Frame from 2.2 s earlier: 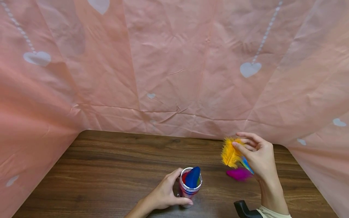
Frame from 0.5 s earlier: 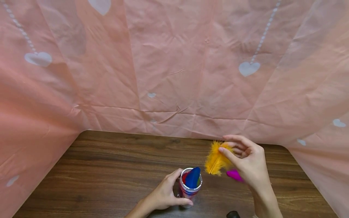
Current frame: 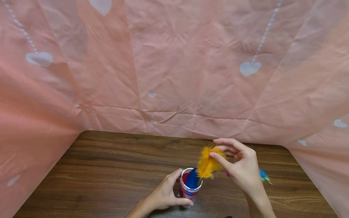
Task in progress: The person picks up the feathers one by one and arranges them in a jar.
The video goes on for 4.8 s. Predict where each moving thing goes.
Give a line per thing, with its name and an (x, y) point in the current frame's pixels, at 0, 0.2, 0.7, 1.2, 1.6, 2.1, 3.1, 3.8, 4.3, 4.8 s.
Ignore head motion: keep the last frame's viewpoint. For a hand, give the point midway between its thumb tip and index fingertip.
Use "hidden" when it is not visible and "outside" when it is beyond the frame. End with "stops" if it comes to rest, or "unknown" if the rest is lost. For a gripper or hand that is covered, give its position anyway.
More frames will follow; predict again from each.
fluffy orange feather: (207, 163) (202, 165) (195, 169) (191, 175) (192, 178) stops
left hand: (196, 189) (196, 188) (196, 188) (196, 189) (196, 189) (196, 188) (197, 185) (197, 185) (197, 185) (194, 177)
right hand: (215, 148) (210, 151) (200, 156) (194, 162) (194, 164) (200, 157) (208, 152) (222, 145) (233, 142) (249, 142)

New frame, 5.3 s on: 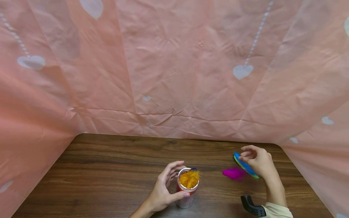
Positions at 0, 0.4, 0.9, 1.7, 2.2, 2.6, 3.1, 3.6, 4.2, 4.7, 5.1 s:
fluffy magenta feather: (234, 173) (234, 173) (233, 174) (234, 173) (236, 171) (236, 172) (236, 170) (239, 169) (243, 167) (242, 169) (246, 173)
right hand: (243, 154) (247, 166) (244, 169) (245, 164) (246, 161) (245, 159) (245, 158) (247, 156) (248, 153) (248, 149) (247, 146)

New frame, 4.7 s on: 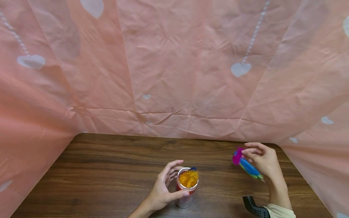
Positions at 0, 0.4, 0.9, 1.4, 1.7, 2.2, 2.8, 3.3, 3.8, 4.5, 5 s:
fluffy magenta feather: (238, 156) (238, 152) (238, 151) (236, 150) (235, 151) (232, 151) (229, 153) (222, 156) (217, 159) (207, 167) (197, 174)
right hand: (247, 148) (246, 144) (247, 144) (246, 143) (246, 143) (244, 143) (241, 145) (235, 147) (229, 149) (219, 155) (208, 161)

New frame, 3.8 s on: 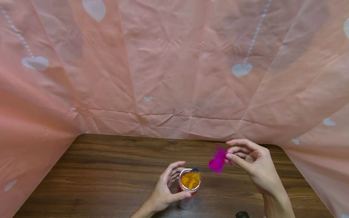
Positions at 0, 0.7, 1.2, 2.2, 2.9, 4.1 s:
fluffy magenta feather: (218, 160) (209, 168) (198, 176) (191, 178) stops
right hand: (230, 150) (220, 156) (209, 162) (195, 164) (215, 150) (234, 151)

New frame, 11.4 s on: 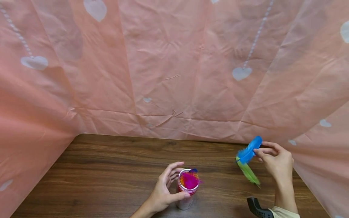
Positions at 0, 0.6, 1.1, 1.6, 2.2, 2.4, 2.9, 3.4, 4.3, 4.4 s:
light blue feather: (250, 150) (245, 149) (240, 148) (235, 148) (227, 150) (224, 151) (208, 158) (194, 168) (193, 182) (193, 181)
right hand: (261, 145) (254, 143) (249, 143) (246, 143) (237, 145) (234, 145) (218, 150) (203, 157) (197, 170) (200, 169)

